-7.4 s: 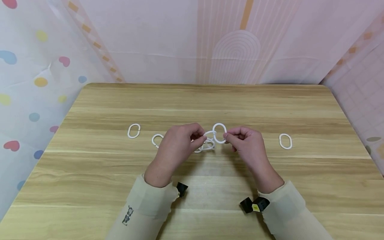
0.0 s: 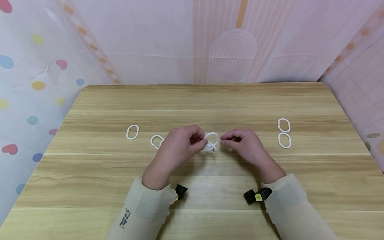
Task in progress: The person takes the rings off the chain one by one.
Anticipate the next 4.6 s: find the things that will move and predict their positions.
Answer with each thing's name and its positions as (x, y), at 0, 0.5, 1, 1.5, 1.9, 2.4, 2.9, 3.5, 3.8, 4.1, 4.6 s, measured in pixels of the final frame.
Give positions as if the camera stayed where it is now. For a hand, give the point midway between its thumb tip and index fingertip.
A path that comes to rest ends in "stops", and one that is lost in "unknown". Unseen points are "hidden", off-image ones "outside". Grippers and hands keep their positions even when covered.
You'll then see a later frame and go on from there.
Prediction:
white plastic ring: (211, 147) (212, 151) (213, 152) (211, 154) (209, 152) (209, 147) (211, 144) (214, 138) (216, 137) (216, 137) (219, 134)
white plastic ring: hidden hidden hidden hidden hidden (209, 154) (212, 152) (217, 148) (219, 147) stops
chain of white plastic rings: (202, 149) (202, 151) (204, 152) (200, 155) (197, 155) (196, 156) (199, 155) (201, 153) stops
right hand: (211, 141) (204, 146) (200, 148) (201, 148) (202, 149) (203, 146) (206, 141) (210, 136) (211, 135) stops

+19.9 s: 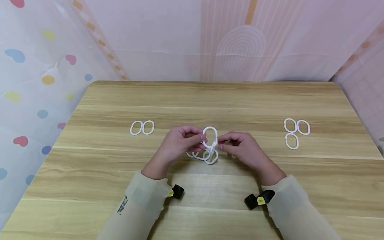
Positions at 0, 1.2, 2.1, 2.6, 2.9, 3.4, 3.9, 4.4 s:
white plastic ring: (210, 137) (213, 141) (214, 142) (212, 144) (213, 145) (212, 144) (189, 132) (179, 131)
chain of white plastic rings: (205, 155) (208, 156) (211, 154) stops
left hand: (196, 137) (199, 139) (200, 142) (199, 144) (199, 145) (198, 143) (177, 131) (167, 130)

